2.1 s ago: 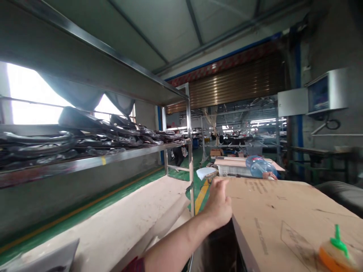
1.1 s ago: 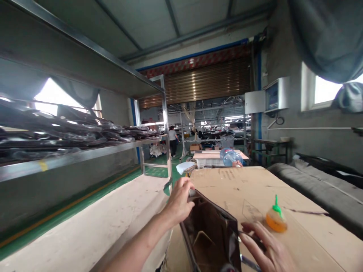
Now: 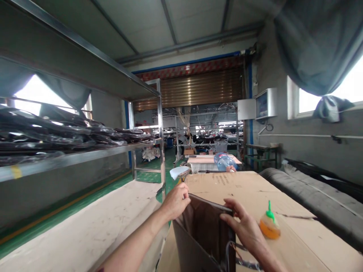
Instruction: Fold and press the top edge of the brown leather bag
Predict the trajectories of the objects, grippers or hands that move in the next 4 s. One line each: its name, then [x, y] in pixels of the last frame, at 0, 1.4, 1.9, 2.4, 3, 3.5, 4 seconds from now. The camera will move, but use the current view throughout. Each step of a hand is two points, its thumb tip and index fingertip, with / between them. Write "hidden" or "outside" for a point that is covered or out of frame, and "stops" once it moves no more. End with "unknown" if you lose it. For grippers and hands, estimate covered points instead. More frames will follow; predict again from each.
brown leather bag: [204, 236] [202, 220] [205, 246] [204, 245] stops
left hand: [186, 201]/[187, 203] [191, 215]/[189, 211] [198, 212]/[194, 200] [191, 201]/[191, 203] [190, 201]/[188, 204] [189, 200]/[187, 202] [186, 199]/[185, 202]

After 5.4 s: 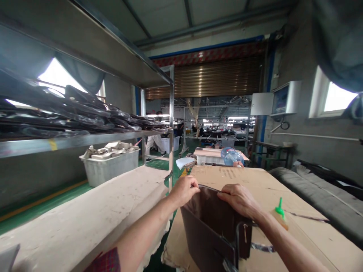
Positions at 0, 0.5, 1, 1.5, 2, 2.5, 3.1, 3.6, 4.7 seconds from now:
brown leather bag: [214, 228] [216, 230] [215, 229] [212, 229] [211, 227] [211, 224] [220, 238] [220, 237] [220, 243]
left hand: [199, 191]/[198, 191] [201, 187]/[201, 190] [199, 186]/[198, 189] [198, 186]/[197, 188] [197, 187]/[196, 189] [199, 191]/[197, 192] [196, 203]/[197, 193] [196, 194]/[193, 192] [198, 195]/[197, 196]
right hand: [220, 194]/[226, 202] [221, 195]/[228, 203] [220, 194]/[223, 200] [211, 193]/[216, 195] [210, 187]/[216, 197] [205, 192]/[207, 194] [214, 195]/[216, 198] [212, 193]/[214, 198] [202, 196]/[204, 198]

